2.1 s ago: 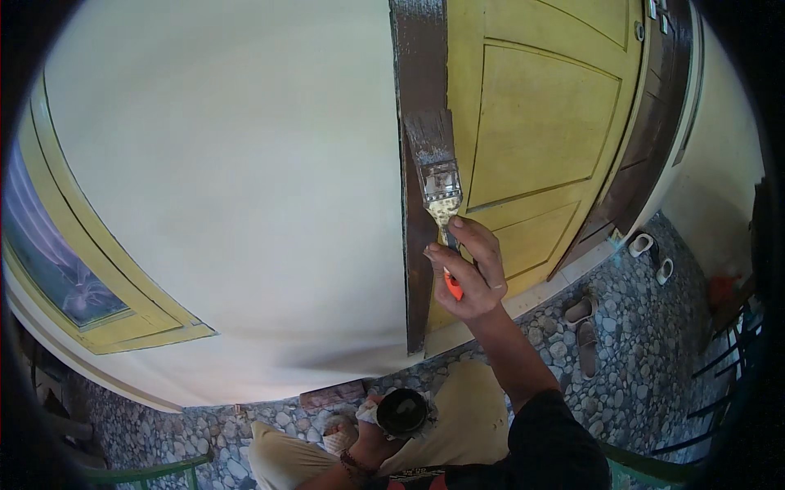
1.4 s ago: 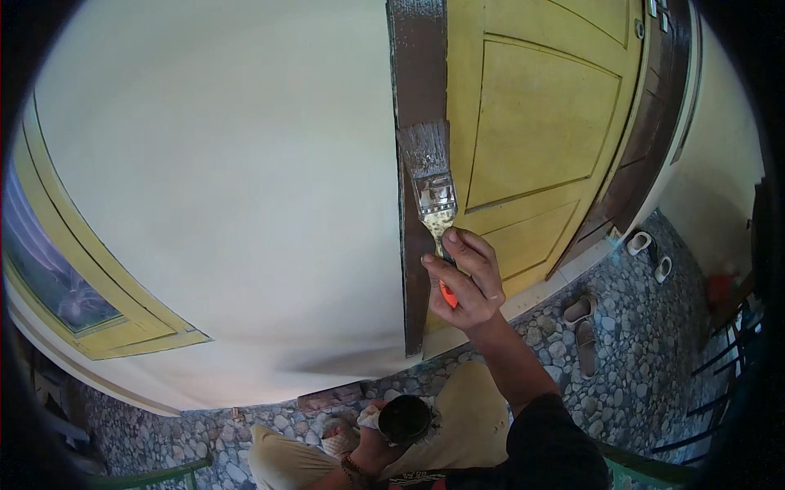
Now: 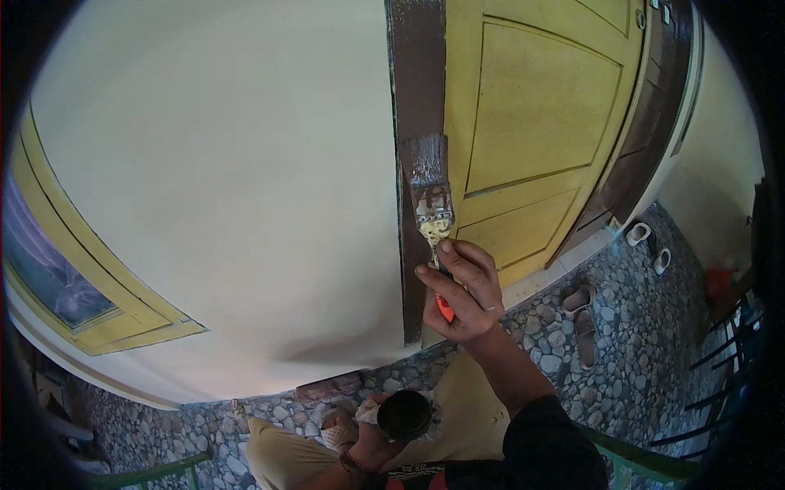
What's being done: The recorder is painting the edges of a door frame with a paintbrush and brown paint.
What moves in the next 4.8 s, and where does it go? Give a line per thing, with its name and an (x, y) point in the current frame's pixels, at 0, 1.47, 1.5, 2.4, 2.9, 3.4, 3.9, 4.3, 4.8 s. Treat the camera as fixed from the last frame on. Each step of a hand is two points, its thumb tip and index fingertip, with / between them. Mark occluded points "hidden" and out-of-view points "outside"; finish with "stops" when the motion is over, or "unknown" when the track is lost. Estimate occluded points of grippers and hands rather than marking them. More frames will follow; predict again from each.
paintbrush with orange-tipped handle: (434, 224) hidden hidden (432, 264) (431, 270) (433, 277) (454, 290) (514, 290) (506, 279)
paint can with rag wrapped around it: (402, 416) (400, 424) (400, 424) (401, 422) (400, 422) (403, 425) (405, 416) (395, 389) (382, 384)
left hand: (413, 416)/(416, 395) (401, 416)/(417, 401) (402, 416)/(417, 401) (388, 408)/(414, 399) (375, 404)/(408, 396) (414, 418)/(423, 404) (381, 395)/(410, 388) (373, 377)/(399, 369) (357, 373)/(382, 363)

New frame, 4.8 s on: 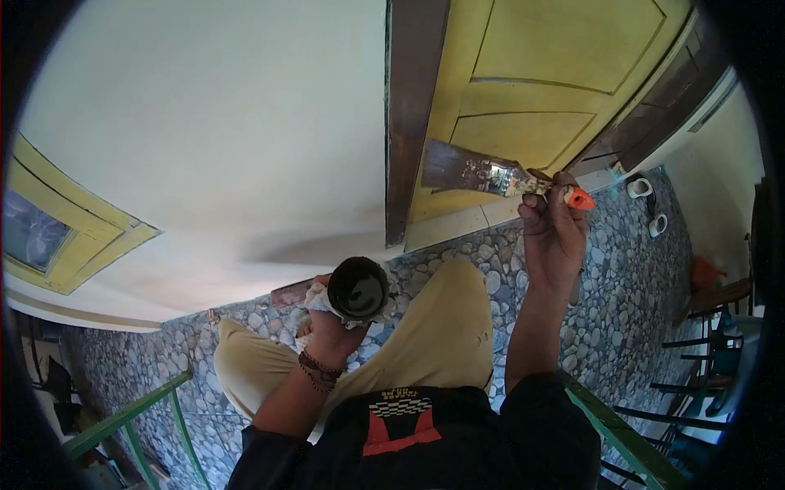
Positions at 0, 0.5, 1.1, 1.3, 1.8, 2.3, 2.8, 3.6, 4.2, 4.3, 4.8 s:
paintbrush with orange-tipped handle: (515, 180) (510, 210) (505, 267) (431, 315) (357, 311) (367, 305) (360, 299) (364, 250) (369, 253) (373, 253) (363, 250)
paint can with rag wrapped around it: (356, 290) (350, 282) (358, 261) (340, 274) (328, 278) (334, 276) (338, 272) (339, 254) (339, 253) (344, 253) (350, 251)
left hand: (328, 277)/(357, 266) (330, 277)/(349, 261) (317, 254)/(344, 234) (296, 255)/(324, 227) (279, 263)/(308, 228) (284, 262)/(309, 229) (290, 258)/(307, 232) (290, 247)/(305, 230) (295, 248)/(312, 229) (297, 247)/(315, 229) (305, 244)/(323, 227)
right hand: (565, 196)/(557, 177) (546, 260)/(561, 246) (563, 304)/(588, 262) (482, 366)/(508, 344) (385, 338)/(383, 330) (399, 330)/(401, 320) (376, 307)/(391, 284) (380, 256)/(397, 235) (403, 265)/(410, 249) (410, 269)/(416, 254) (412, 278)/(406, 275)

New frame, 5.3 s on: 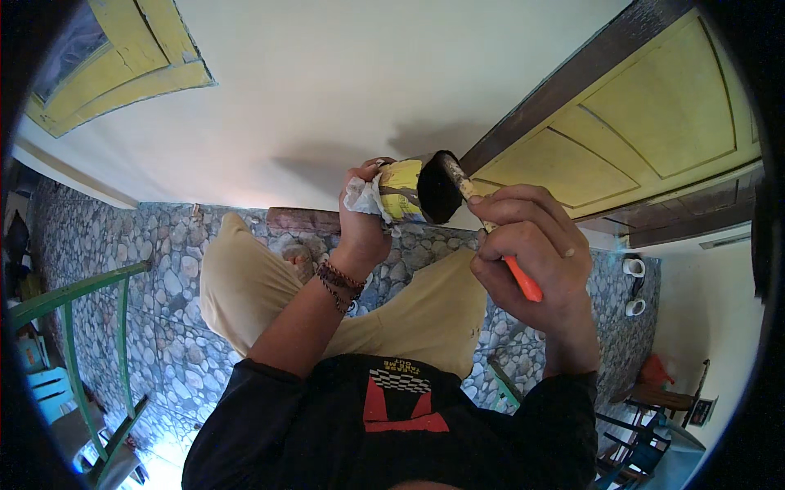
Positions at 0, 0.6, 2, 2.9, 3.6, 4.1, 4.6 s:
paintbrush with orange-tipped handle: (466, 190) (435, 212) (477, 203) (526, 216) (597, 207) (595, 212) (578, 207)
paint can with rag wrapped around it: (411, 190) (394, 190) (392, 195) (404, 197) (403, 193) (374, 207) (376, 204)
left hand: (367, 168)/(392, 158) (351, 169)/(376, 155) (348, 166)/(380, 149) (364, 166)/(390, 157) (372, 168)/(401, 163) (383, 177)/(423, 174) (386, 181)/(423, 180)
right hand: (478, 256)/(495, 245) (436, 283)/(447, 283) (506, 238)/(530, 236) (562, 243)/(593, 236) (640, 249)/(669, 237) (643, 262)/(667, 241) (637, 240)/(655, 219)

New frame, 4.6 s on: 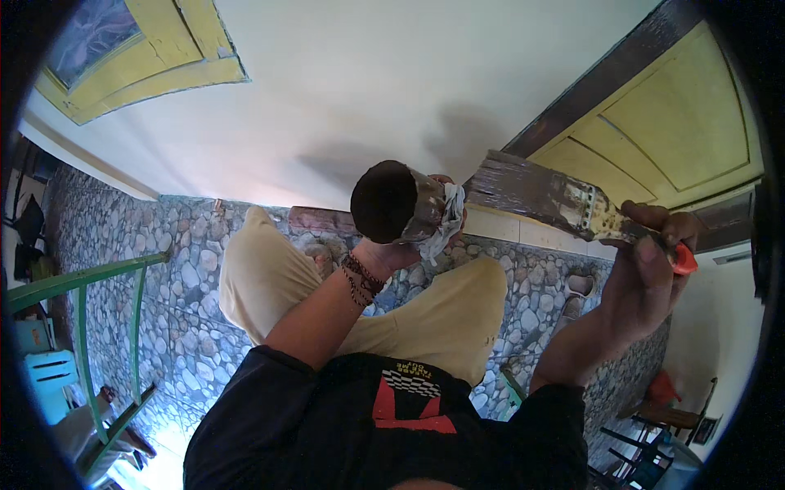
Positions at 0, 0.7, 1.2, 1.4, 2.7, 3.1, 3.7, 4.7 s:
paintbrush with orange-tipped handle: (597, 214) (563, 200) (585, 242) (577, 249) (653, 207) (584, 209) (575, 173) (570, 166)
paint can with rag wrapped around it: (402, 206) (429, 205) (438, 211) (437, 212) (427, 232) (412, 235) (371, 223) (367, 231)
left hand: (413, 184)/(448, 184) (398, 181)/(434, 177) (401, 182)/(426, 179) (399, 183)/(423, 177) (410, 207)/(426, 199) (420, 262)/(431, 233) (381, 238)/(393, 213) (379, 232)/(395, 225)
right hand: (651, 247)/(669, 228) (610, 201)/(601, 201) (644, 239)/(635, 242) (632, 240)/(629, 250) (652, 262)/(659, 247) (567, 246)/(583, 247) (548, 205)/(566, 211) (545, 195)/(561, 203)

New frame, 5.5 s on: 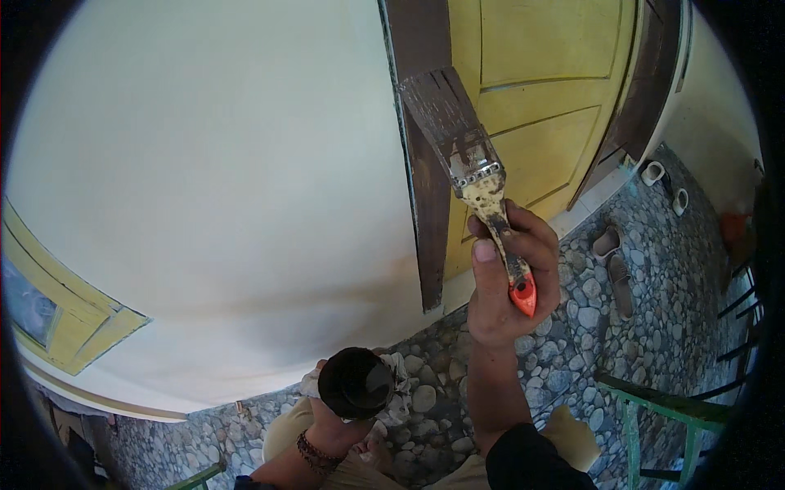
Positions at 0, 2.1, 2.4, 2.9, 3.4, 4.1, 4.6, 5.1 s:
paintbrush with orange-tipped handle: (480, 185) (467, 223) (464, 229) (460, 238) (458, 249) (453, 258) (454, 265) (451, 271)
paint can with rag wrapped around it: (357, 383) (345, 396) (342, 400) (338, 402) (337, 404) (336, 403) (332, 408) (332, 408)
left hand: (369, 380)/(381, 362) (338, 374)/(367, 362) (346, 394)/(366, 363) (352, 374)/(373, 370) (341, 372)/(367, 368) (347, 370)/(374, 371) (345, 373)/(364, 373) (345, 371)/(364, 371)
right hand: (478, 243)/(500, 236) (463, 271)/(482, 265) (461, 277)/(479, 272) (454, 283)/(474, 277) (454, 290)/(470, 286) (450, 299)/(465, 295) (451, 303)/(464, 301) (448, 307)/(464, 306)

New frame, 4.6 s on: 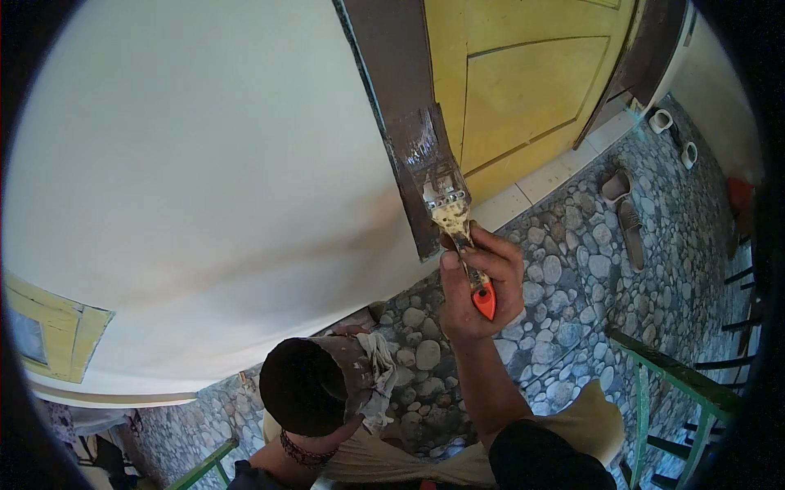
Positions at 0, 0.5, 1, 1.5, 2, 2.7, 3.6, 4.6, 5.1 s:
paintbrush with orange-tipped handle: (448, 207) (445, 214) (444, 219) (451, 226) (451, 220) (443, 226) (446, 232) stops
left hand: (328, 344)/(352, 341) (328, 342)/(351, 339) (319, 340)/(346, 333) (319, 342)/(346, 337) (315, 342)/(342, 339) (316, 342)/(347, 342) (317, 347)/(347, 341) (338, 344)/(372, 336) unknown
right hand: (446, 255)/(463, 253) (443, 260)/(463, 259) (443, 264)/(459, 263) (448, 275)/(466, 274) (442, 269)/(461, 270) (440, 271)/(453, 272) (444, 274)/(458, 274) stops

